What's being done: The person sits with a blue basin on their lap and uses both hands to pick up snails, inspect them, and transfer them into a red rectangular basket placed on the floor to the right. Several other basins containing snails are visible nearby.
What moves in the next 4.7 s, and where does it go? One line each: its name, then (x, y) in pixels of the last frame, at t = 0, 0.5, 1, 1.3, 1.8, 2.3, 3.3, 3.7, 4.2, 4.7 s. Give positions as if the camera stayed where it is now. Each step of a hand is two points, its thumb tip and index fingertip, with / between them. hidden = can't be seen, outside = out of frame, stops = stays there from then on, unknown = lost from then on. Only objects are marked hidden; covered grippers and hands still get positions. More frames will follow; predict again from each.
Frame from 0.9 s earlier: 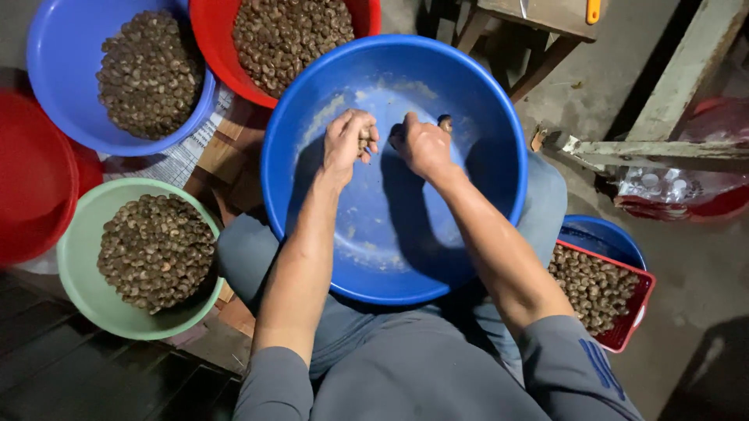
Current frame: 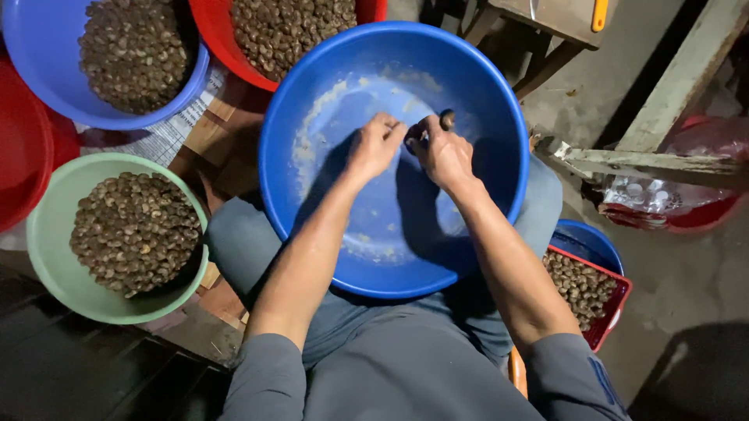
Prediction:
handful of brown snails: (418, 141) (458, 131) (456, 132) (436, 137) (469, 135) (463, 176) (403, 205) (397, 213) (527, 226) (573, 295)
small handful of brown snails: (387, 132) (371, 126) (379, 125) (377, 127) (383, 142) (413, 117) hidden hidden hidden hidden
left hand: (401, 129)/(396, 131) (374, 98)/(378, 112) (395, 121)/(393, 132) (394, 126)/(393, 132) (391, 124)/(393, 125) (416, 116)/(413, 114) (424, 183)/(418, 158) (425, 208)/(409, 186) (380, 188)/(371, 169) (328, 181)/(325, 173)
right hand: (414, 142)/(425, 134) (472, 113)/(460, 115) (439, 126)/(454, 125) (427, 140)/(442, 135) (490, 100)/(466, 112) (488, 138)/(464, 151) (401, 169)/(391, 183) (397, 179)/(378, 182) (555, 202)/(509, 190) (594, 287)/(580, 278)

